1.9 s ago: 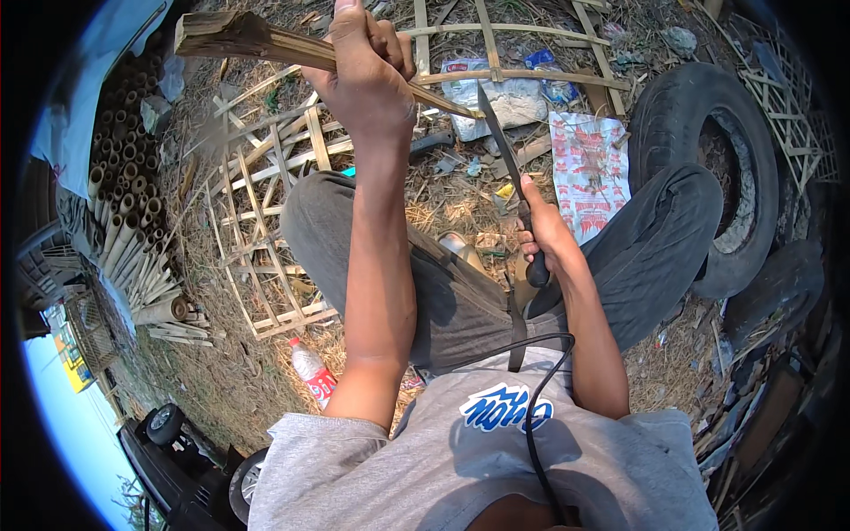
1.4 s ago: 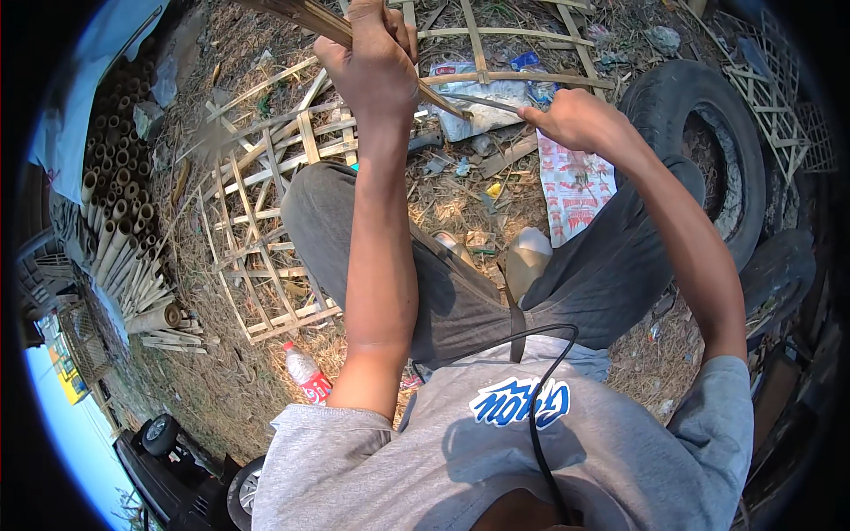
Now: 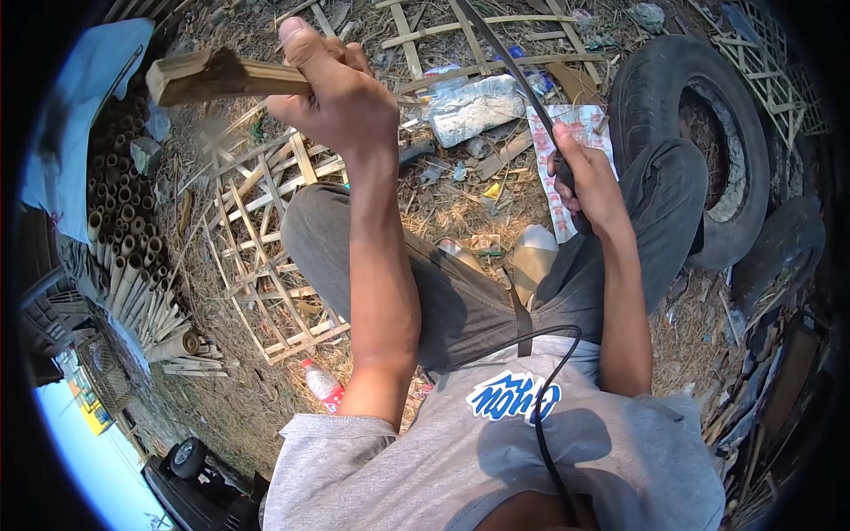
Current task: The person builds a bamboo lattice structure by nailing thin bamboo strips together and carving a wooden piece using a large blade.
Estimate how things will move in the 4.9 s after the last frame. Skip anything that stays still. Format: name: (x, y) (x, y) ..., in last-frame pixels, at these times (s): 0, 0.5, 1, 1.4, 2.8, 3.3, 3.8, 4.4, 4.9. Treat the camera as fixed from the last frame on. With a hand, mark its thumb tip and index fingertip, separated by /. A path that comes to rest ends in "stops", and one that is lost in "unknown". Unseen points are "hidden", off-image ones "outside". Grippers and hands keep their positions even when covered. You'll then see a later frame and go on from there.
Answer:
split bamboo stick: (305, 80) (324, 88) (331, 84) (340, 75) (367, 46) (331, 76) (345, 53) (350, 61) (390, 82)
machete with black handle: (534, 104) (538, 90) (507, 127) (473, 131) (486, 140) (477, 142) (527, 115) (468, 138) (505, 87)
left hand: (304, 21)/(343, 70) (312, 37)/(346, 78) (328, 37)/(316, 64) (312, 21)/(340, 50) outside/(364, 15) (281, 30)/(306, 41) outside/(335, 38) (320, 8)/(333, 50) (337, 11)/(364, 46)
right hand: (557, 127)/(554, 176) (532, 90)/(503, 135) (508, 128)/(506, 172) (480, 151)/(497, 190) (498, 182)/(510, 191) (496, 185)/(507, 187) (508, 142)/(525, 158) (462, 182)/(470, 188) (491, 123)/(492, 133)

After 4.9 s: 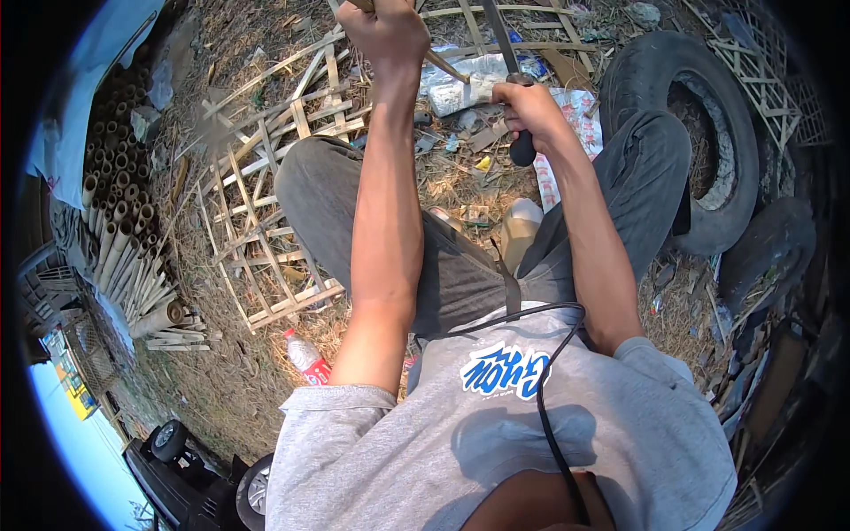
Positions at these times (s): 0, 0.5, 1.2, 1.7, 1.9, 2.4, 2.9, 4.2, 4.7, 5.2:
split bamboo stick: (405, 38) (434, 68) (392, 32) (432, 37) (456, 68) (475, 114) (493, 105) (462, 132) (457, 80) (464, 7)
machete with black handle: (509, 60) (481, 107) (506, 92) (531, 67) (532, 79) (496, 96) (517, 84) (505, 85) (504, 75) (523, 90)
left hand: outside/(386, 5) outside outside/(370, 16) outside/(420, 17) outside/(446, 16) (482, 17)/(474, 32) (604, 140)/(599, 115) (397, 164)/(390, 88) (497, 44)/(481, 60) outside
right hand: (494, 91)/(494, 101) (470, 147)/(477, 154) (478, 124)/(483, 134) (501, 96)/(504, 107) (497, 97)/(500, 114) (473, 112)/(486, 124) (493, 88)/(492, 103) (480, 84)/(479, 98) (489, 65)/(484, 93) (501, 110)/(494, 119)

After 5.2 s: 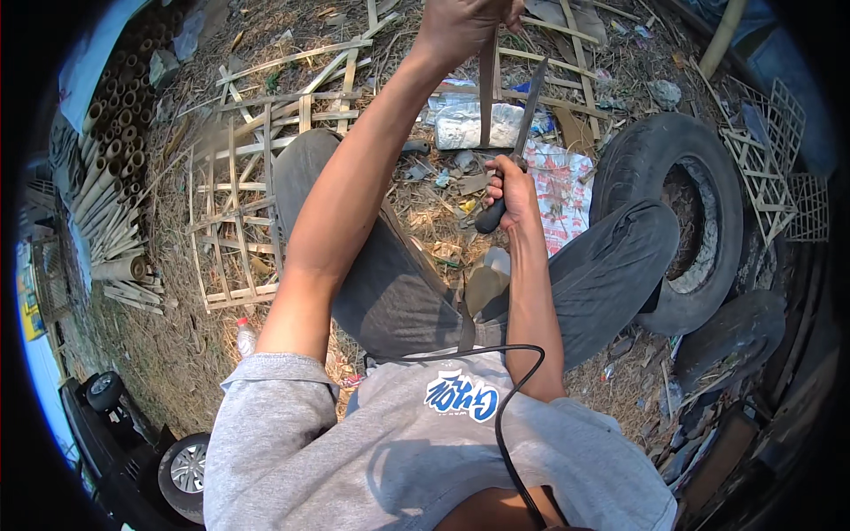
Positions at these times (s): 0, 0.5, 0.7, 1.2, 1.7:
split bamboo stick: (487, 46) (461, 53) (447, 53) (463, 72) (467, 91)
machete with black handle: (522, 139) (538, 140) (535, 136) (489, 151) (634, 93)
left hand: outside outside outside outside/(448, 2) outside
right hand: (496, 154)/(486, 161) (500, 169)/(501, 181) (502, 159)/(506, 178) (462, 189)/(467, 201) (565, 98)/(560, 115)

